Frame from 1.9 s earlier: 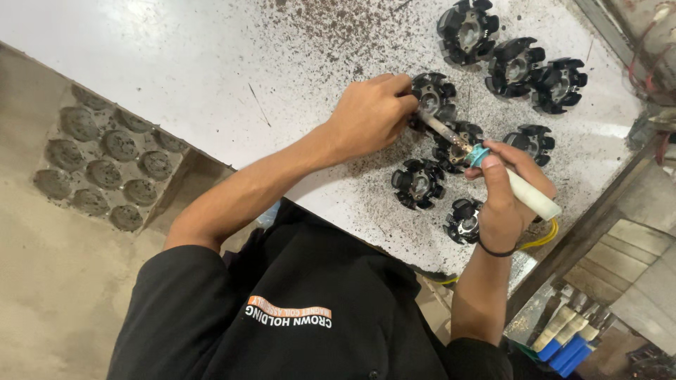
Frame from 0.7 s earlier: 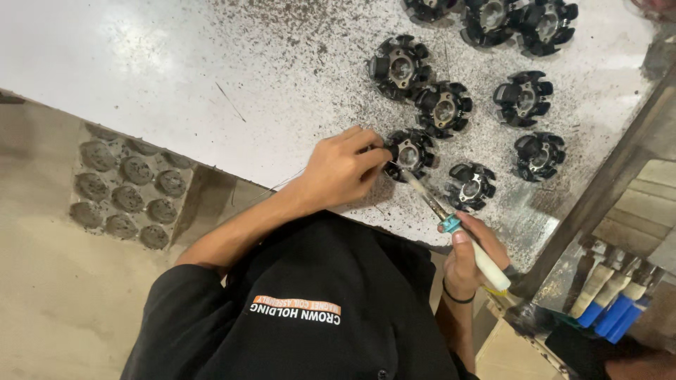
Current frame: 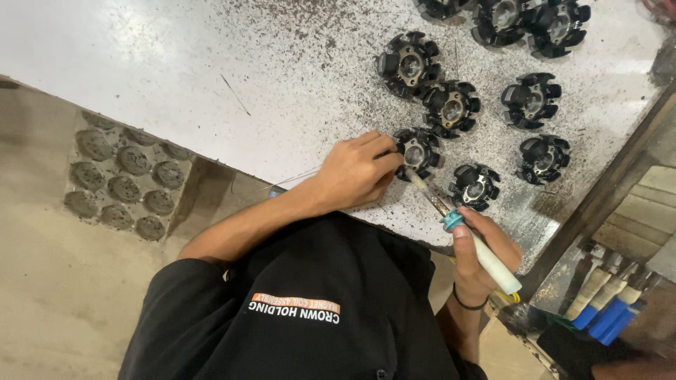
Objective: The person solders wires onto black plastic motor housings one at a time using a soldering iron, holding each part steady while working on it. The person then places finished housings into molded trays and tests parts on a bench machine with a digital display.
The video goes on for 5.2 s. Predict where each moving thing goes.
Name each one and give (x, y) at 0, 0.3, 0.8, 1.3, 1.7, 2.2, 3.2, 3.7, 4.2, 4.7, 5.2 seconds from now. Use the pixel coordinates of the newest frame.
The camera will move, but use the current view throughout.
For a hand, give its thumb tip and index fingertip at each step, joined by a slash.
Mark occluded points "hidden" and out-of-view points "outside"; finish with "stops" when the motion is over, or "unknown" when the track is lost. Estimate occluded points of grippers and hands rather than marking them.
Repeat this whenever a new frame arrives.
white soldering iron with teal collar: (458, 225) (457, 225) (534, 280) (560, 333) (579, 277) (585, 279) stops
left hand: (389, 174)/(397, 163) (393, 171)/(401, 162) (370, 132)/(368, 129) (350, 117)/(346, 112) (349, 109)/(348, 104) (302, 133)/(306, 126) (264, 138)/(271, 124) (298, 124)/(304, 121) (308, 125)/(313, 121) (310, 127)/(312, 124) (327, 32)/(329, 34)
right hand: (459, 225)/(466, 208) (460, 225)/(467, 207) (540, 282)/(542, 266) (566, 341)/(558, 322) (564, 283)/(559, 267) outside unknown

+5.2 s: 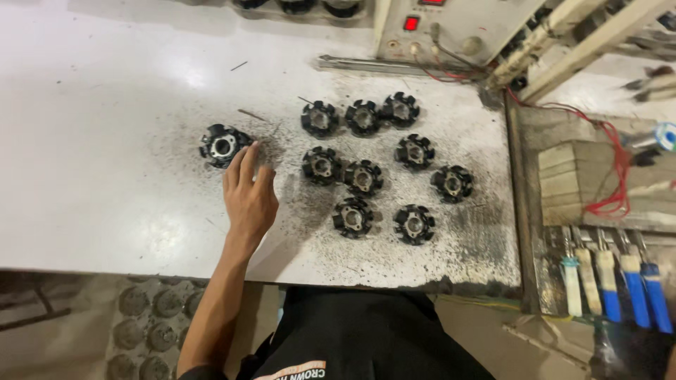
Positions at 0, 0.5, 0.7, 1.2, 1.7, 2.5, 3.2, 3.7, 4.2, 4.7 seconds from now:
test probes with red leads: hidden (516, 192) (551, 191) (483, 193) (479, 190) (444, 234) (443, 155) (443, 118) (414, 117) (383, 120)
black motor housing: (221, 146) (223, 142) (204, 148) (161, 156) (168, 157) (158, 159) (164, 160) (166, 157) (170, 156) (175, 155)
black motor housing: (228, 147) (230, 144) (213, 150) (174, 157) (181, 157) (173, 160) (178, 161) (180, 158) (182, 156) (187, 156)
black motor housing: (237, 148) (238, 146) (223, 152) (188, 158) (194, 157) (188, 161) (193, 162) (194, 159) stops
left hand: (266, 173)/(267, 173) (247, 155)/(251, 154) (230, 153)/(233, 156) (201, 166)/(204, 168) (205, 162)/(208, 169) (203, 170)/(203, 173) (209, 168)/(210, 171) (208, 171)/(211, 172) (212, 172)/(212, 172) (215, 172)/(217, 171)
right hand: (643, 154)/(646, 156) (523, 182)/(528, 172) (549, 189)/(558, 186) (477, 187)/(482, 187) (478, 186)/(483, 185) (439, 230)/(444, 229) (438, 149)/(444, 147) (437, 112)/(442, 109) (409, 112)/(418, 108) (378, 115)/(384, 113)

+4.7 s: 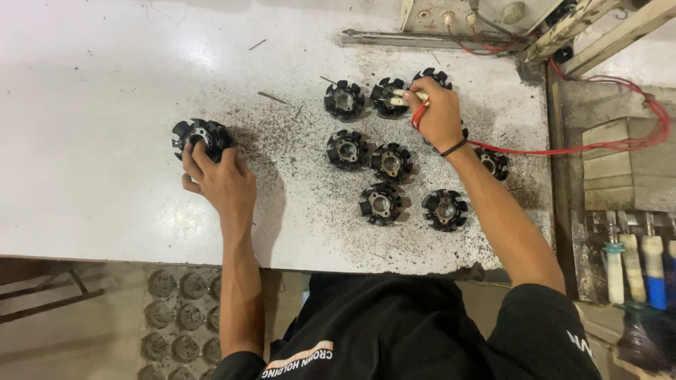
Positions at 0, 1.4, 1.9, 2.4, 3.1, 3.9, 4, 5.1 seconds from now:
test probes with red leads: (410, 98) (415, 192) (406, 204) (366, 143) (366, 144) (411, 99) (550, 77) (576, 108)
left hand: (236, 157)/(238, 156) (238, 160)/(239, 162) (239, 160)/(240, 160) (240, 160)/(241, 158) (241, 161)/(243, 161) (242, 161)/(242, 158) (241, 158)/(242, 158) (235, 264)/(239, 263)
right hand: (404, 93)/(411, 90) (411, 192)/(415, 184) (400, 204)/(403, 195) (362, 142)/(368, 135) (364, 141)/(368, 136) (410, 98)/(410, 94) (552, 78)/(541, 67) (281, 159)/(275, 167)

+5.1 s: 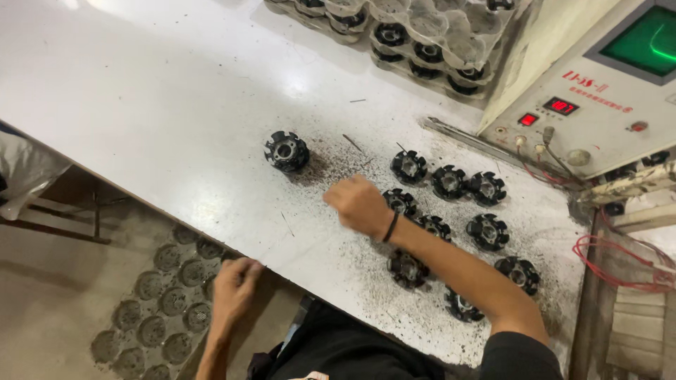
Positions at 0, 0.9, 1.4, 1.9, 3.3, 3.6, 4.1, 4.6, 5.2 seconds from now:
black motor housing: (409, 167) (399, 205) (381, 136) outside hidden hidden hidden hidden hidden
black motor housing: (449, 183) (449, 183) (449, 183) hidden (435, 230) (389, 167) outside outside hidden
black motor housing: (399, 204) (399, 204) (379, 141) outside hidden hidden hidden hidden hidden
black motor housing: (433, 229) (433, 229) (433, 229) (433, 229) (433, 229) (388, 170) outside outside hidden
left hand: (254, 269)/(256, 270) (253, 241)/(257, 237) (219, 181)/(192, 165) (223, 182)/(201, 163) (221, 185)/(201, 165) (223, 183)/(202, 163) stops
right hand: (339, 197)/(331, 200) (383, 229)/(401, 209) (374, 169)/(390, 149) outside (412, 251)/(429, 214) (374, 190)/(380, 161) outside outside outside

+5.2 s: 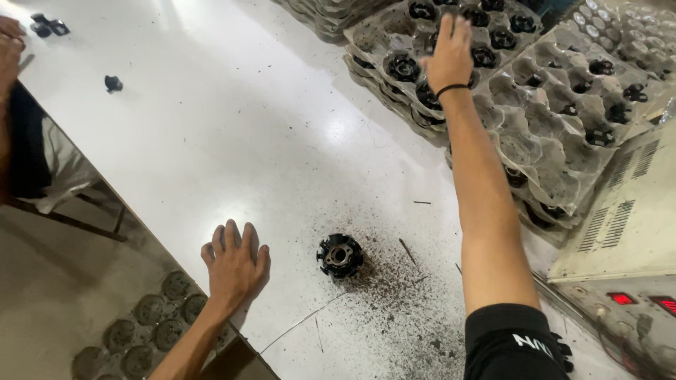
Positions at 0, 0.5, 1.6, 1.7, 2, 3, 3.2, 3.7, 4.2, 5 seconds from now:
black motor housing: (561, 354) (561, 354) (470, 296) (447, 279) (430, 158) hidden hidden hidden hidden hidden
black motor housing: outside outside outside outside outside outside outside outside outside (468, 101)
black motor housing: outside outside outside outside outside outside outside outside outside (466, 110)
black motor housing: outside outside (461, 281) (438, 266) (425, 150) hidden hidden hidden hidden hidden
right hand: (417, 51)/(441, 13) outside (441, 308)/(459, 288) (424, 292)/(438, 273) (407, 180)/(422, 161) (391, 232)/(395, 211) (480, 346)/(496, 317) outside outside (422, 104)/(445, 99)

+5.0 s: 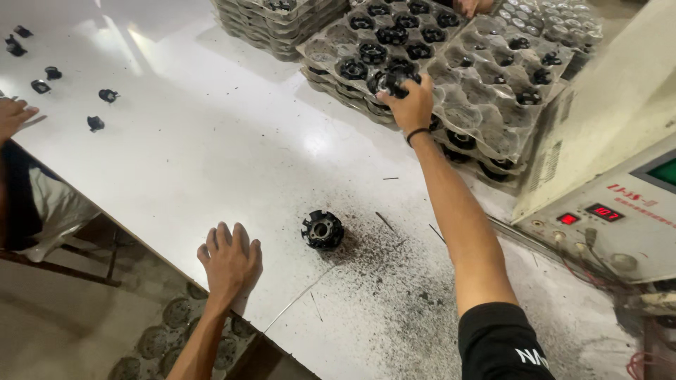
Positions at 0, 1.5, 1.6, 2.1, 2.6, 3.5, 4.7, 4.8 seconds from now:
black motor housing: hidden outside outside (444, 314) hidden hidden (395, 145) (395, 145)
black motor housing: (321, 229) (321, 229) (321, 229) (321, 229) (321, 229) (381, 239) (501, 352) (500, 348)
black motor housing: (325, 233) (325, 233) (325, 233) (325, 233) (325, 233) (325, 233) (491, 292) (496, 291)
left hand: (257, 240)/(237, 221) (254, 246)/(236, 226) (254, 245)/(236, 225) (257, 241)/(238, 221) (258, 242)/(240, 227) (343, 259)/(336, 227) (496, 313)/(495, 290) (504, 313)/(503, 288)
right hand: (369, 94)/(388, 86) outside outside (428, 328)/(436, 296) (340, 136)/(355, 103) (365, 249)/(376, 218) (476, 365)/(491, 355) (468, 353)/(487, 346)

